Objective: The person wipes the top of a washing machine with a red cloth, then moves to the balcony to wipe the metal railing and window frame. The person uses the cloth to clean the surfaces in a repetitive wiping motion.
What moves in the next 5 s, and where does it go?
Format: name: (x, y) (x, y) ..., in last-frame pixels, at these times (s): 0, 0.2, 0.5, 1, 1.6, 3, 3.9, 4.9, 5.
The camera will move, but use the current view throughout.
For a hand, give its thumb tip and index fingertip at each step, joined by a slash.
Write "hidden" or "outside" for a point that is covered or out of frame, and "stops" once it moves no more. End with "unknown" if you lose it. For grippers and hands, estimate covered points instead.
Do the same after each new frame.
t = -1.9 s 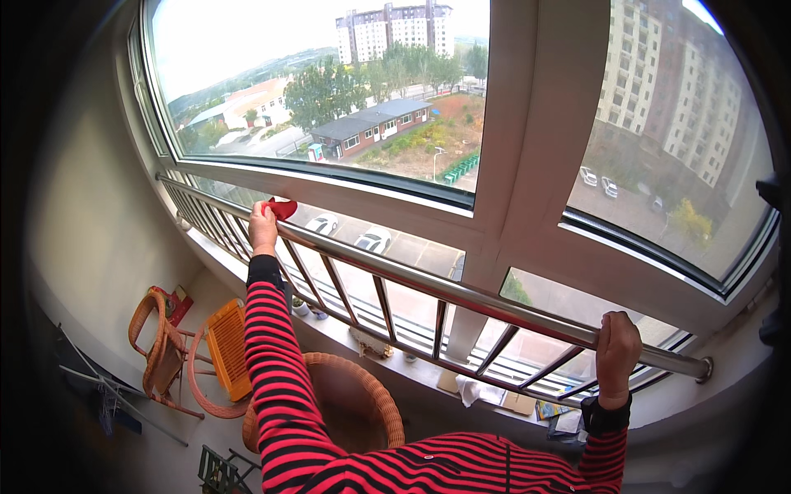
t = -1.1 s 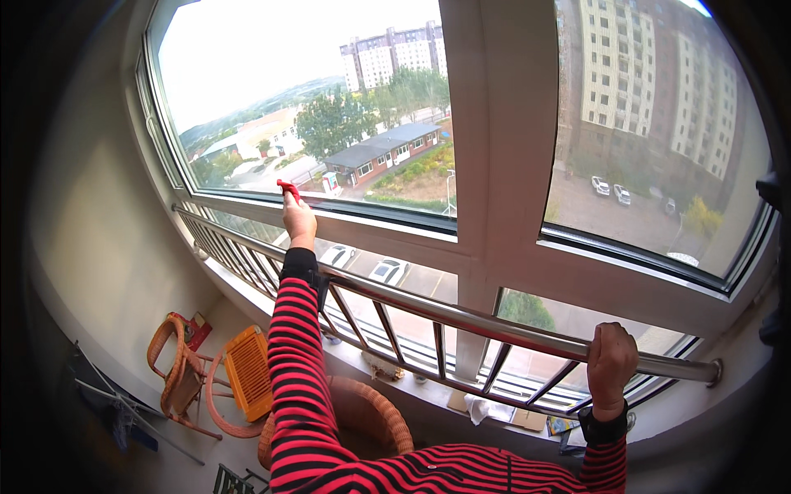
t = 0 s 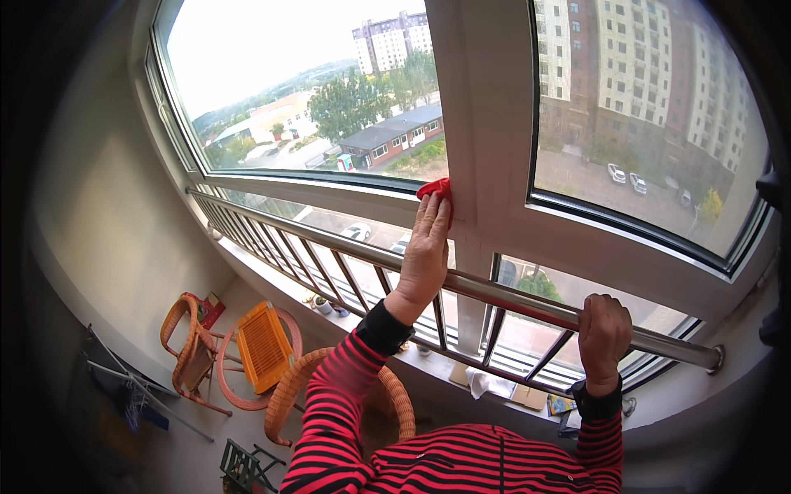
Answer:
red cloth: (435, 193) (454, 218) (445, 26) (473, 169) outside (575, 200) (634, 301) (639, 232) (586, 222)
left hand: (442, 234)/(449, 201) (431, 237)/(445, 211) (427, 75)/(431, 34) (458, 209)/(479, 177) outside (553, 242)/(593, 217) (589, 360)/(631, 330) (502, 287)/(497, 284) (501, 286)/(496, 284)
right hand: (588, 302)/(590, 310) (588, 302)/(590, 310) (587, 301)/(590, 310) (587, 302)/(591, 312) (583, 303)/(586, 315) (577, 310)/(581, 319) (634, 320)/(640, 292) (630, 264)/(639, 232) (583, 255)/(591, 218)

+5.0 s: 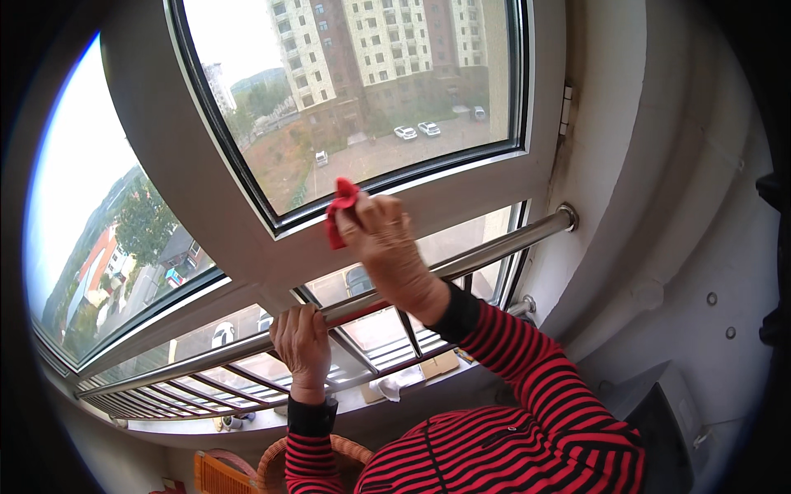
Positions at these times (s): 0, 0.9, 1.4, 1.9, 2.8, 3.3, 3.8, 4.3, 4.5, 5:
red cloth: (342, 210) (521, 170) outside outside (548, 179) (453, 255) (310, 315) (328, 299) (333, 300) (327, 303)
left hand: (319, 312)/(315, 312) (315, 313)/(314, 313) (320, 314)/(317, 315) (317, 314)/(316, 315) (316, 312)/(314, 308) (318, 310)/(315, 307) (304, 324)/(290, 306) (338, 312)/(315, 295) (325, 304)/(310, 288) (295, 310)/(289, 295)
right hand: (360, 237)/(343, 204) (519, 181)/(515, 169) outside outside (564, 208)/(547, 177) (464, 274)/(455, 246) (323, 319)/(309, 292) (353, 299)/(336, 283) (357, 313)/(341, 296) (358, 316)/(334, 300)

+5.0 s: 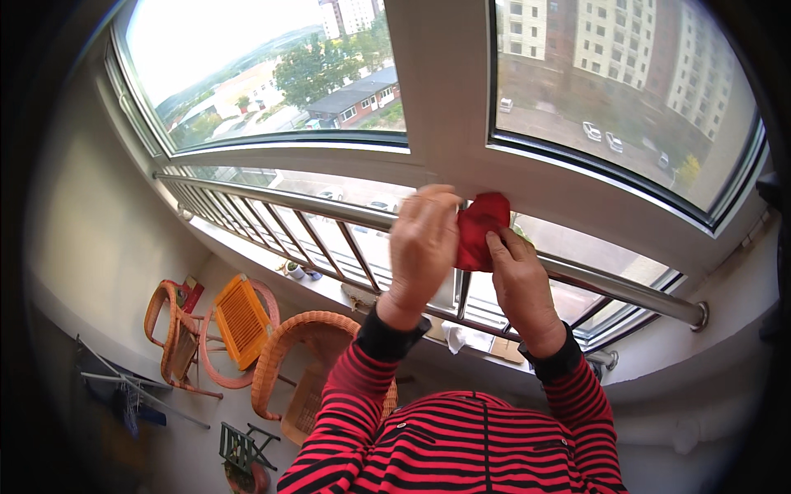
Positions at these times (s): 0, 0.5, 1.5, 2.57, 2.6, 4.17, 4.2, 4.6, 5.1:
red cloth: (482, 232) (464, 229) (306, 185) (247, 205) (247, 206) (276, 206) (277, 208) (313, 252) (305, 214)
left hand: (454, 219)/(460, 202) (509, 258)/(499, 225) (298, 190)/(302, 184) (250, 199)/(240, 199) (251, 201)/(241, 200) (284, 208)/(272, 201) (286, 211)/(274, 205) (320, 254)/(309, 246) (309, 220)/(301, 209)
right hand: (499, 262)/(491, 234) (552, 243)/(553, 228) (566, 248)/(567, 244) (597, 257)/(594, 249) (598, 257)/(595, 249) (611, 250)/(610, 250) (611, 250)/(610, 250) (606, 247)/(605, 244) (594, 245)/(592, 243)

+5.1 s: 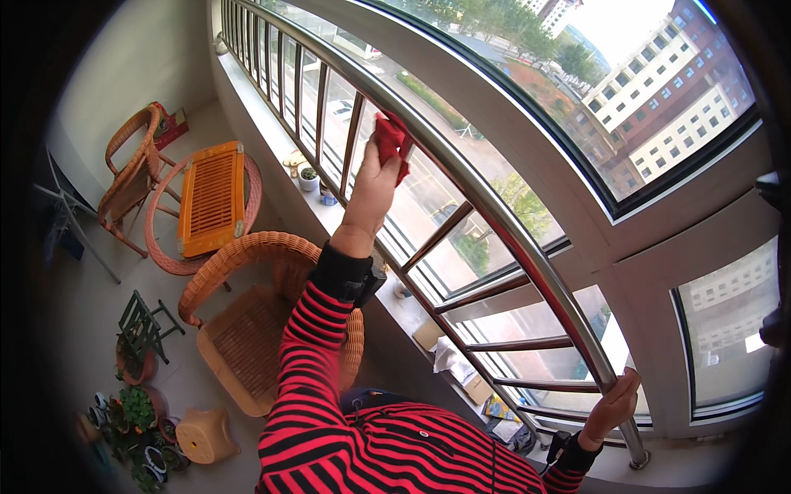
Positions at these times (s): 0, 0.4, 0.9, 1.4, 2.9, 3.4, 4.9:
red cloth: (392, 142) (398, 145) (370, 217) (453, 203) (501, 261) (460, 288) (349, 225)
left hand: (393, 155)/(388, 132) (408, 161)/(400, 142) (375, 225)/(369, 207) (462, 217)/(457, 185) (503, 280)/(508, 258) (463, 297)/(466, 283) (353, 218)/(340, 212)

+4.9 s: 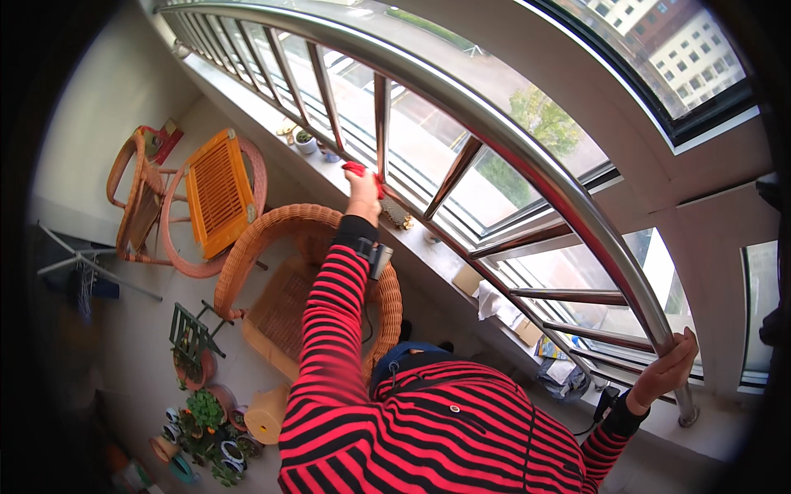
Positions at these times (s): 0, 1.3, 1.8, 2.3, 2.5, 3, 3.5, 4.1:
red cloth: (362, 175) (484, 277) (520, 316) (566, 361) (562, 372) (530, 286) (522, 299) hidden
left hand: (365, 168)/(350, 164) (496, 277)/(481, 267) (527, 308)/(527, 307) (578, 365)/(580, 362) (567, 371)/(570, 365) (511, 301)/(527, 278) (505, 313)/(526, 304) (536, 336)/(548, 325)
right hand: (688, 344)/(686, 329) (669, 319)/(671, 313) (654, 323)/(665, 319) (639, 335)/(665, 318) stops

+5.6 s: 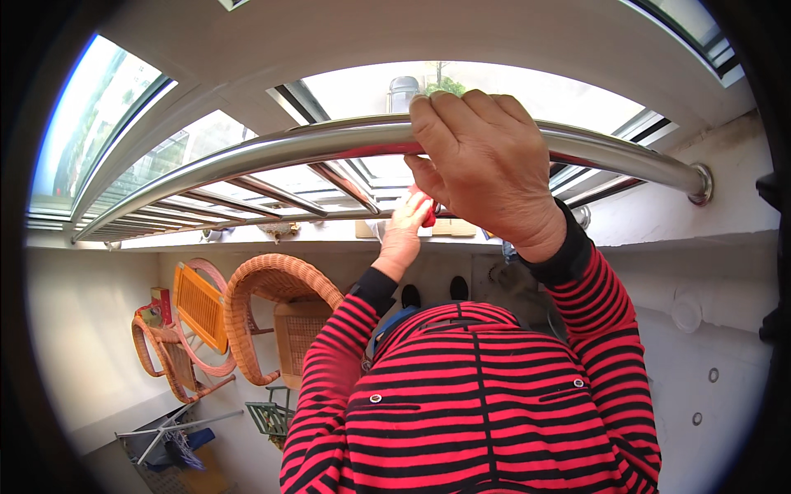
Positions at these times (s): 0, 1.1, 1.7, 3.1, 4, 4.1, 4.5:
red cloth: (425, 210) (422, 207) (415, 209) (449, 256) (458, 268) (458, 269) (449, 269)
left hand: (411, 227)/(426, 203) (414, 223)/(427, 203) (408, 224)/(425, 205) (425, 251)/(448, 243) (432, 247)/(444, 242) (435, 249)/(445, 242) (443, 255)/(449, 240)
right hand: (427, 152)/(420, 108) (428, 151)/(428, 115) (431, 150)/(431, 116) (455, 261)/(450, 243) (478, 254)/(467, 253) (476, 254)/(465, 253) (452, 273)/(446, 266)

